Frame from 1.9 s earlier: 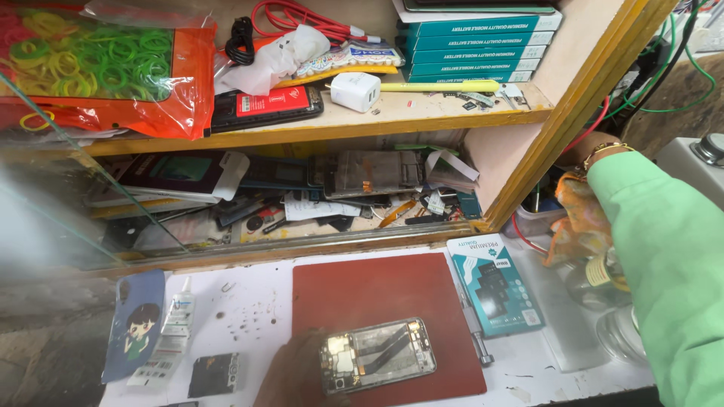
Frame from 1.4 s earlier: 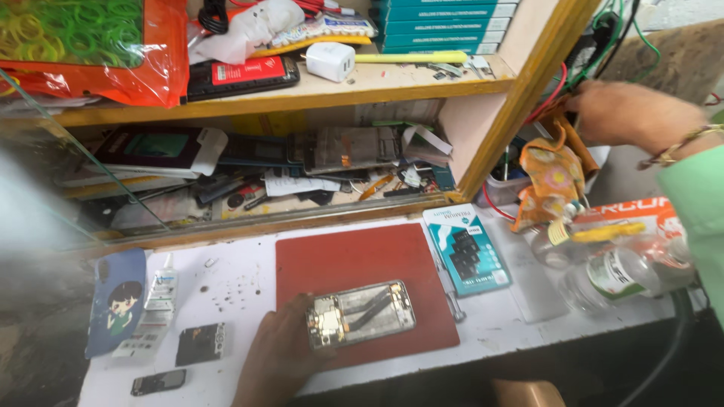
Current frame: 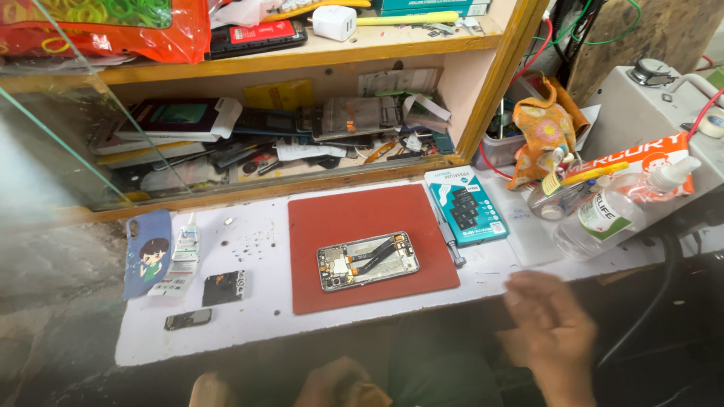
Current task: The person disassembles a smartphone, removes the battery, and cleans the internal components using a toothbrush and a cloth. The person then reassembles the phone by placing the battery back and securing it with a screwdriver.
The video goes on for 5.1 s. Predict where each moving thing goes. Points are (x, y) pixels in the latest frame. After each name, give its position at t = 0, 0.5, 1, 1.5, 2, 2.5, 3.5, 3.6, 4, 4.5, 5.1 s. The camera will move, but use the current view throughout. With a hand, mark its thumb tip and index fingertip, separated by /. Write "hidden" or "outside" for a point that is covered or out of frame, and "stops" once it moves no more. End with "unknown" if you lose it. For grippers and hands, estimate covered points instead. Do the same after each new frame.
white and purple toothbrush: hidden hidden (575, 142) (540, 377) (418, 382) (392, 297) (390, 293) (367, 304) (372, 307) (365, 264) (363, 257)
right hand: (510, 302)/(515, 285) (641, 201)/(654, 186) (557, 143)/(576, 135) (562, 370)/(551, 353) (422, 368)/(410, 351) (400, 326)/(396, 293) (411, 332)/(392, 295) (399, 336)/(380, 297) (405, 341)/(380, 302) (391, 286)/(371, 264) (387, 285)/(368, 262)

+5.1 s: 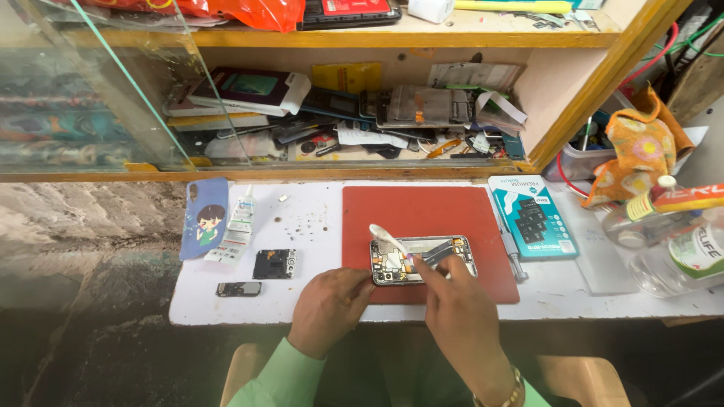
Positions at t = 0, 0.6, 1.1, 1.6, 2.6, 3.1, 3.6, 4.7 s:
white and purple toothbrush: (409, 257) (415, 272) (441, 267) (438, 296) (445, 277) (438, 298) (433, 311) (528, 312)
right hand: (431, 289)/(414, 262) (446, 296)/(433, 270) (462, 304)/(446, 279) (462, 331)/(446, 299) (467, 308)/(450, 279) (466, 334)/(447, 296) (458, 346)/(439, 310) (540, 351)/(535, 318)

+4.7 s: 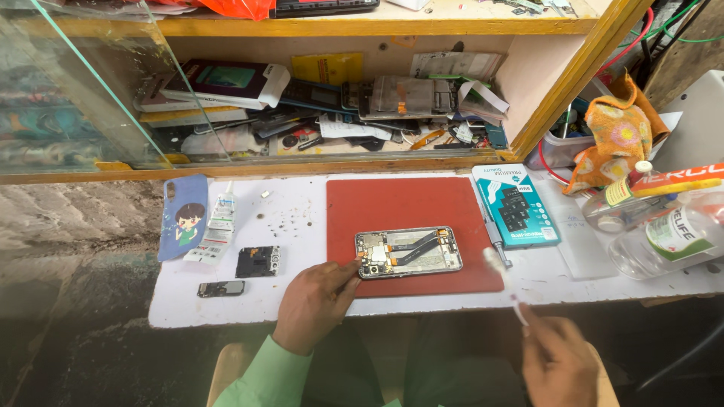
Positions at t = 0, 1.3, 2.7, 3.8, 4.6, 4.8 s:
white and purple toothbrush: (514, 298) (497, 290) (486, 293) (492, 298) (505, 287) (490, 285)
left hand: (357, 280)/(358, 263) (363, 283)/(358, 260) (393, 289)/(371, 221) (392, 293)/(374, 235) stops
right hand: (526, 336)/(520, 305) (524, 324)/(508, 290) (509, 334)/(494, 301) (505, 334)/(500, 309) (516, 323)/(514, 297) (503, 311)/(498, 286)

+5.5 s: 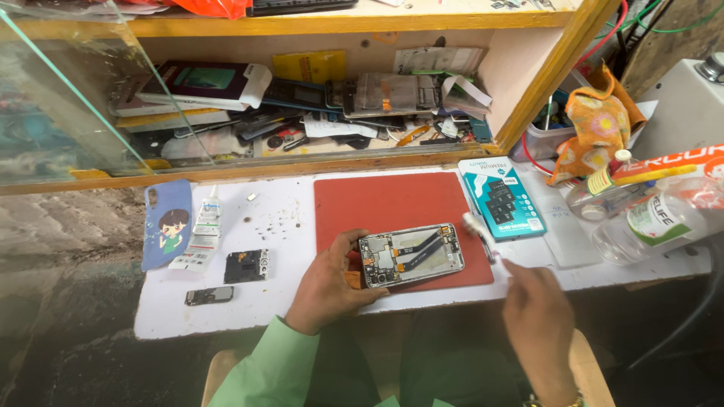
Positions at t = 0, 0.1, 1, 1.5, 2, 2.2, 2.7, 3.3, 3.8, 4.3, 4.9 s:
white and purple toothbrush: (497, 254) (476, 260) (419, 271) (409, 266) (416, 320) (433, 321) (509, 306) (480, 263) (497, 297) (493, 256) (418, 302)
right hand: (509, 281)/(499, 259) (498, 288)/(485, 262) (439, 305)/(428, 274) (425, 303)/(412, 274) (442, 352)/(426, 325) (460, 356)/(443, 327) (519, 336)/(515, 311) (499, 291)/(490, 267) (515, 324)/(504, 298) (506, 290)/(498, 266) (451, 331)/(435, 305)

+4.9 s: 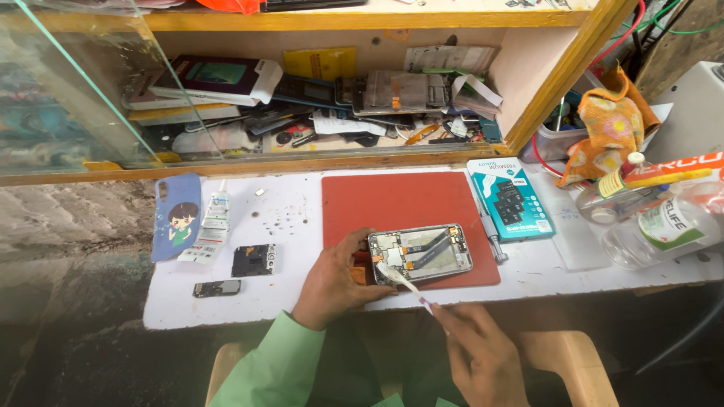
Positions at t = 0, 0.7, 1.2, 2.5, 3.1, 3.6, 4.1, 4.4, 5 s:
white and purple toothbrush: (423, 301) (433, 305) (444, 299) (428, 267) (412, 279) (450, 311) (434, 282) (447, 318) (509, 296)
right hand: (455, 332)/(440, 305) (464, 333)/(448, 308) (472, 323)/(455, 298) (449, 299)/(434, 268) (438, 309)/(425, 279) (479, 333)/(460, 307) (461, 318)/(446, 287) (476, 349)/(457, 319) (532, 326)/(523, 298)

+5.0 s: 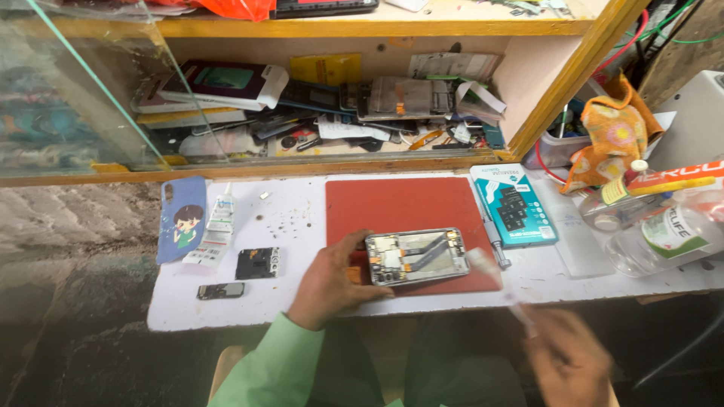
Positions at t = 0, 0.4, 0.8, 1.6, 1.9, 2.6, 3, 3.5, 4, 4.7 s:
white and purple toothbrush: (512, 302) (582, 235) (547, 212) (558, 227) stops
small plain orange cloth: (353, 274) (336, 270) (335, 269) (386, 292) (413, 287) outside outside outside outside (438, 300)
left hand: (390, 294)/(369, 233) (370, 287)/(351, 230) (369, 286)/(346, 229) (358, 258)/(384, 258) (399, 282)/(405, 280) (351, 279)/(354, 270) (342, 281)/(347, 274) (348, 283)/(352, 278) (353, 286)/(358, 280) (421, 313)/(420, 301)
right hand: (535, 333)/(526, 304) (586, 259)/(587, 242) (553, 226)/(553, 214) (393, 295)/(384, 286) (417, 289)/(405, 283) outside outside outside outside (449, 297)/(436, 284)

